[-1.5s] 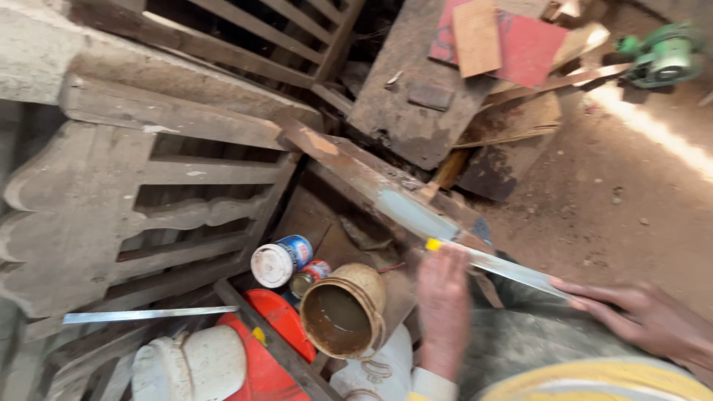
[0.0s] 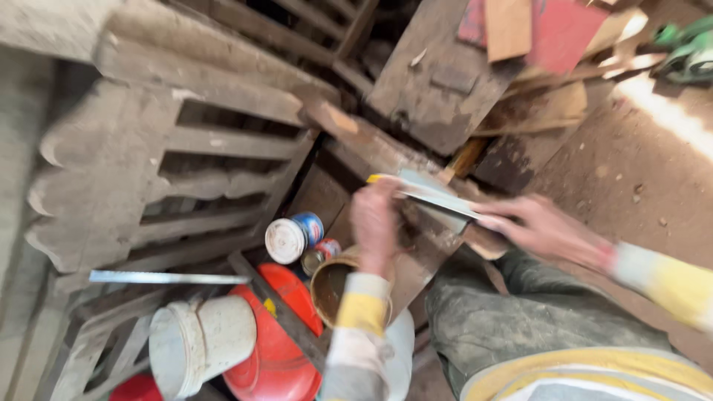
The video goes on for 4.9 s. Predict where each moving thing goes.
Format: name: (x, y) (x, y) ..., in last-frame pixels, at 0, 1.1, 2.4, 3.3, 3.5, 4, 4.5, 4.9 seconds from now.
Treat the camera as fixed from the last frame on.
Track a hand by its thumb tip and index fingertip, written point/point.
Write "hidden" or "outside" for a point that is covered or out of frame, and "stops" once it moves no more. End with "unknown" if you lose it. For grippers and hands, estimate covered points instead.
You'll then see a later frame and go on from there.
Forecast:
long steel blade with yellow and black paint: (435, 198) (491, 235) (491, 230) (441, 174) (415, 170) (432, 189) (540, 242) (415, 176)
left hand: (385, 196)/(398, 183) (435, 231)/(444, 215) (438, 231)/(447, 218) (392, 173)/(400, 168) (371, 162)/(379, 159) (386, 180)/(391, 173) (481, 245)/(485, 215) (366, 171)/(378, 164)
right hand: (489, 223)/(476, 207) (548, 265)/(529, 245) (554, 261)/(534, 240) (498, 196)/(482, 181) (460, 186)/(446, 170) (486, 213)/(473, 198) (604, 276)/(575, 250) (463, 193)/(449, 179)

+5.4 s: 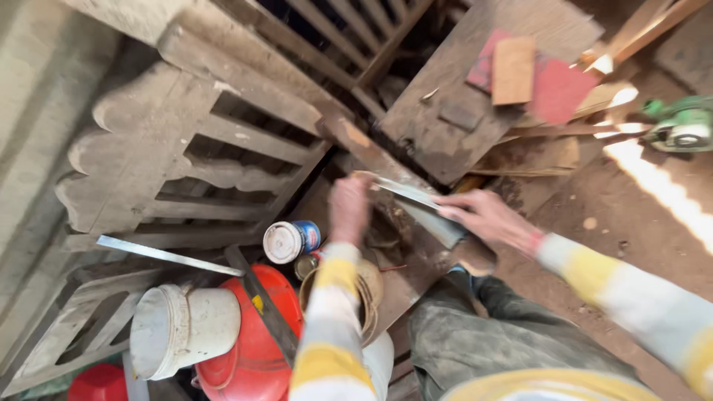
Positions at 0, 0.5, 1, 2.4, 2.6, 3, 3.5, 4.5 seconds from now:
long steel blade with yellow and black paint: (408, 193) (402, 202) (388, 222) (354, 236) (356, 237) (363, 234) (367, 232) (370, 228)
left hand: (370, 181)/(376, 179) (384, 198)/(390, 195) (345, 213)/(351, 190) (289, 242)/(302, 236) (288, 244)/(300, 235) (293, 246)/(302, 233) (302, 243)/(306, 230) (313, 238)/(309, 225)
right hand: (442, 214)/(435, 200) (467, 246)/(452, 194) (448, 234)/(458, 276) (420, 248)/(436, 247) (425, 248)/(436, 246) (432, 242)/(445, 247) (436, 242)/(450, 249) (438, 240)/(449, 244)

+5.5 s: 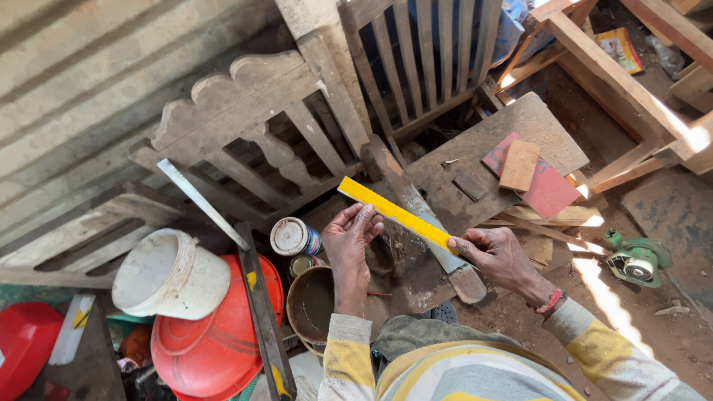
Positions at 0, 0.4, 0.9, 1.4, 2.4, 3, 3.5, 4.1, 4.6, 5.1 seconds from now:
long steel blade with yellow and black paint: (409, 221) (369, 235) (269, 296) (276, 302) (277, 309) (256, 324) (263, 311) (266, 314) (240, 291) (291, 213)
left hand: (368, 207)/(366, 205) (326, 229)/(324, 228) (231, 299)/(233, 295) (276, 301)/(275, 306) (288, 308)/(274, 304) (256, 318)/(248, 314) (266, 315)/(257, 305) (275, 316)/(272, 315) (279, 303)/(272, 301) (265, 286)/(265, 282)
right hand: (452, 244)/(457, 253) (411, 246)/(424, 255) (311, 290)/(313, 280) (325, 286)/(327, 288) (261, 300)/(267, 306) (325, 278)/(328, 282) (288, 269)/(287, 277) (270, 314)/(264, 313) (199, 291)/(192, 287) (313, 151)/(310, 145)

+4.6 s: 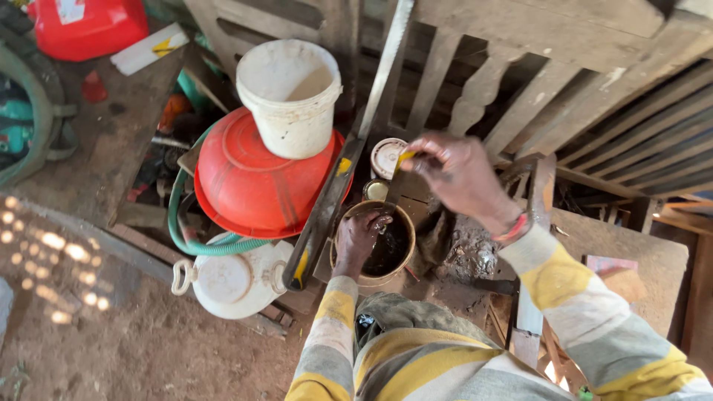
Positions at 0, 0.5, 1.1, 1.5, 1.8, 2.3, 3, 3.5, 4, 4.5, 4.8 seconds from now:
long steel blade with yellow and black paint: (396, 187) (502, 176) (567, 270) (607, 300) (620, 315) (630, 315) (627, 313) (625, 309) (615, 306) (612, 308) (606, 312)
left hand: (389, 220)/(381, 211) (401, 199)/(401, 196) (526, 179)/(527, 173) (585, 228)/(587, 229) (622, 280)/(615, 274) (622, 276)/(621, 273) (622, 279)/(613, 265) (614, 276)/(609, 257) (601, 272)/(596, 258) (606, 267)/(608, 266) (622, 275)/(615, 271)
right hand: (406, 164)/(403, 155) (601, 155)/(602, 147) (596, 310)/(576, 307) (618, 360)/(624, 341) (623, 373)/(631, 357) (629, 374)/(642, 365) (626, 371)/(641, 364) (626, 369)/(642, 362) (623, 368)/(637, 362) (608, 365)/(612, 353) (594, 360)/(585, 344)

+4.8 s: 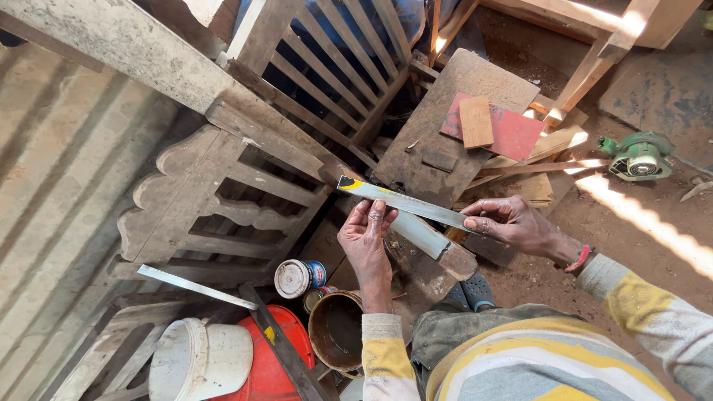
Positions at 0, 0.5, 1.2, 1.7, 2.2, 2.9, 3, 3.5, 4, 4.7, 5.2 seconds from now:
long steel blade with yellow and black paint: (421, 208) (444, 226) stops
left hand: (378, 202)/(379, 199) (372, 205)/(363, 200) (361, 209)/(357, 196) (359, 211)/(355, 200) (340, 212)/(345, 205) (332, 212)/(334, 203) (332, 212)/(335, 203) (334, 210)/(338, 207) (338, 205)/(343, 208) (342, 209)/(347, 207) (343, 209)/(348, 213)
right hand: (470, 226)/(461, 218) (485, 237)/(464, 252) (490, 235)/(460, 255) (485, 235)/(460, 255) (480, 236)/(458, 255) (473, 235)/(456, 254) (474, 238)/(455, 254) (485, 230)/(447, 246) stops

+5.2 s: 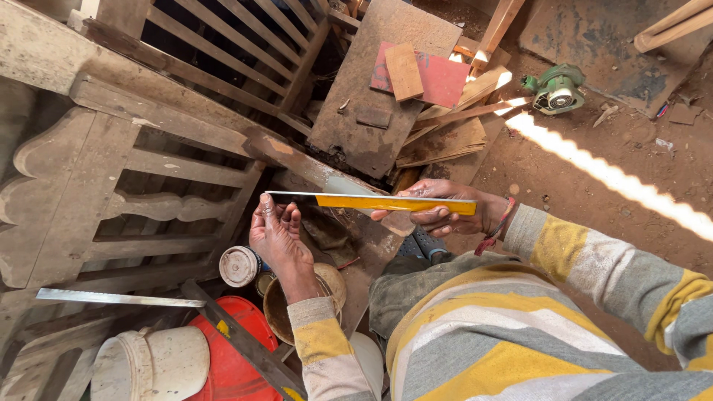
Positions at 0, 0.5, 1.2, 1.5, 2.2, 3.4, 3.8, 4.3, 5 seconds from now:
long steel blade with yellow and black paint: (371, 202) (375, 199) (377, 208) (361, 206) (365, 207) (370, 215) (327, 192) (345, 193) (340, 201)
left hand: (262, 197)/(270, 200) (266, 196)/(275, 201) (272, 191)/(275, 181) (299, 199)/(294, 187) (334, 201)/(335, 191) (338, 203)/(342, 206) (290, 177)/(297, 169) (307, 177)/(317, 181) (302, 191)/(310, 182)
right hand: (410, 195)/(378, 216) (415, 192)/(383, 214) (404, 212)/(385, 209) (405, 225)/(381, 200) (414, 227)/(385, 205) (438, 241)/(401, 215) (377, 213)/(346, 192) (406, 227)/(374, 198) (394, 234)/(363, 208)

